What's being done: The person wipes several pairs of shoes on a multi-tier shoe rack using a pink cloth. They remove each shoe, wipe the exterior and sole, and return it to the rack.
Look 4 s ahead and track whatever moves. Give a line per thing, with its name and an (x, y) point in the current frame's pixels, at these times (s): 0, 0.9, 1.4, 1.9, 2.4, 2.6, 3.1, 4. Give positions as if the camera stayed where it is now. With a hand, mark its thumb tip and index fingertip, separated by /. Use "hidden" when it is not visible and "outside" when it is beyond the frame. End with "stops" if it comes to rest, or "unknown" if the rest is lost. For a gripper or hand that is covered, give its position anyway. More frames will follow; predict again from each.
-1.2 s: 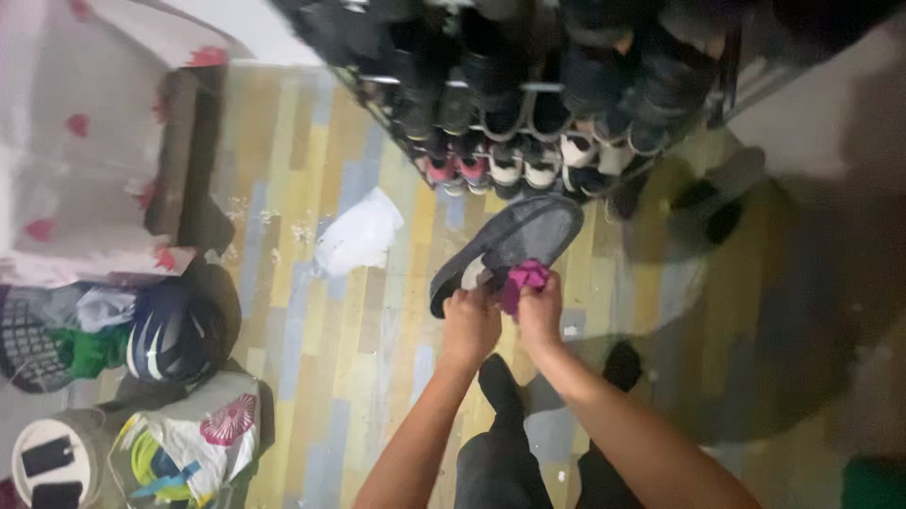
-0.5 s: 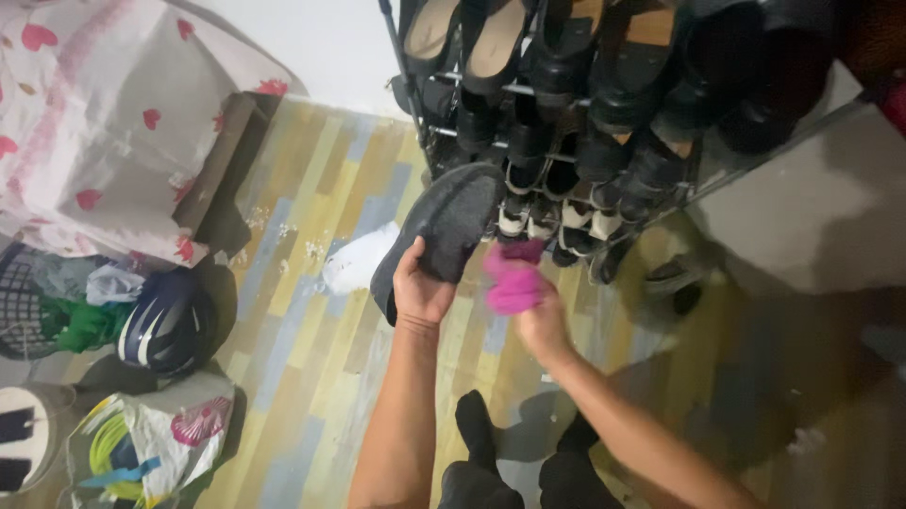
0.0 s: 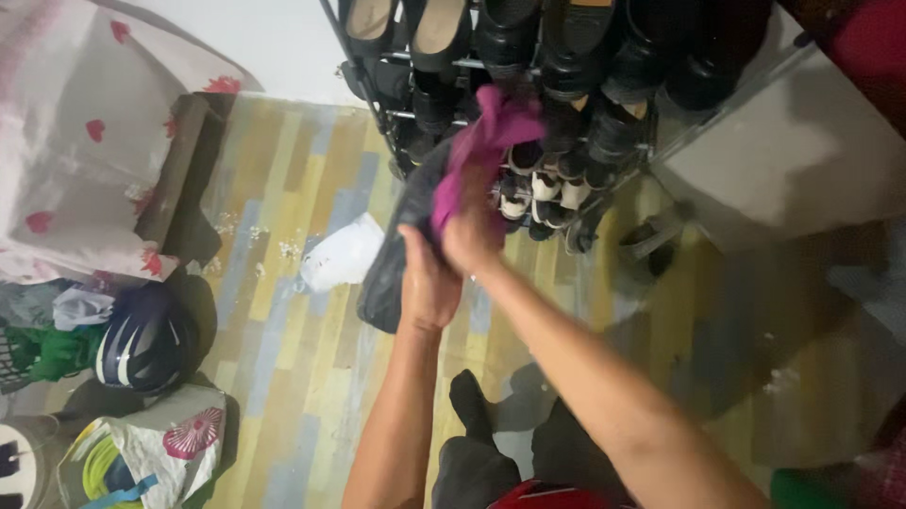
black slip-on shoe: (413, 233) (389, 274) (387, 259) (371, 240) (360, 198) (372, 203) (373, 200) (341, 182)
pink cloth: (481, 148) (479, 149) (460, 220) (472, 240) (421, 156) (430, 128) (408, 92) (437, 261)
left hand: (403, 228)/(449, 206) (440, 246)/(460, 255) (369, 214)/(433, 218) (306, 204)/(376, 189) (299, 220)/(376, 171) (290, 230)/(375, 174) (295, 219)/(377, 172) (313, 224)/(330, 186)
right hand: (443, 201)/(468, 160) (464, 196)/(458, 182) (473, 255)/(454, 214) (502, 217)/(482, 188) (404, 208)/(401, 171) (407, 144)/(419, 102) (388, 118)/(378, 82) (449, 290)/(426, 261)

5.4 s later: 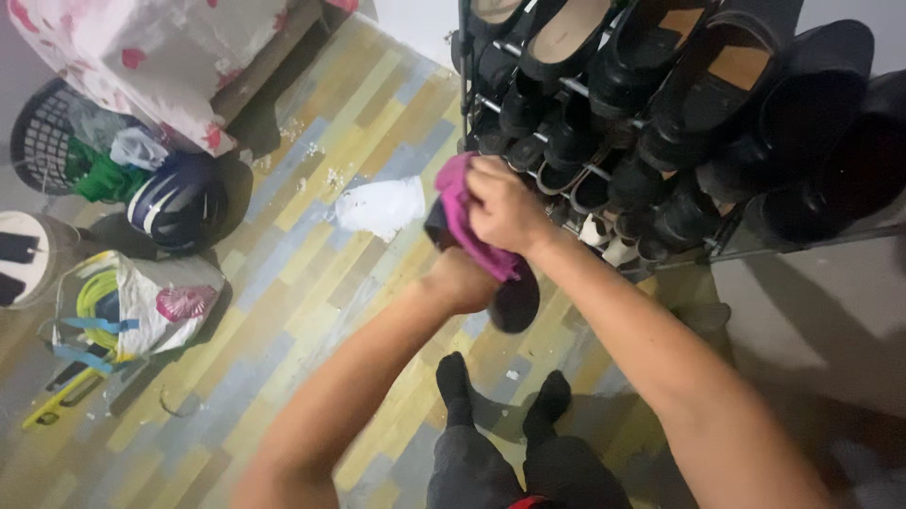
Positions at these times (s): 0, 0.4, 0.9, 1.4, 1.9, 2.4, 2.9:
black slip-on shoe: (495, 283) (450, 202) (455, 263) (431, 256) (480, 291) (491, 304) (546, 288)
pink cloth: (464, 215) (495, 221) (477, 244) (489, 232) (474, 261) (556, 286) (596, 328)
left hand: (520, 278)/(512, 256) (361, 197)/(471, 165) (421, 191)/(480, 212) (559, 319)/(502, 306) (501, 374)/(457, 349) (443, 344)/(448, 339) (530, 321)/(534, 306)
right hand: (468, 196)/(454, 184) (467, 255)/(466, 221) (488, 232)/(472, 214) (480, 251)/(455, 249) (459, 242)/(450, 252) (568, 276)/(557, 280) (600, 308)/(611, 316)

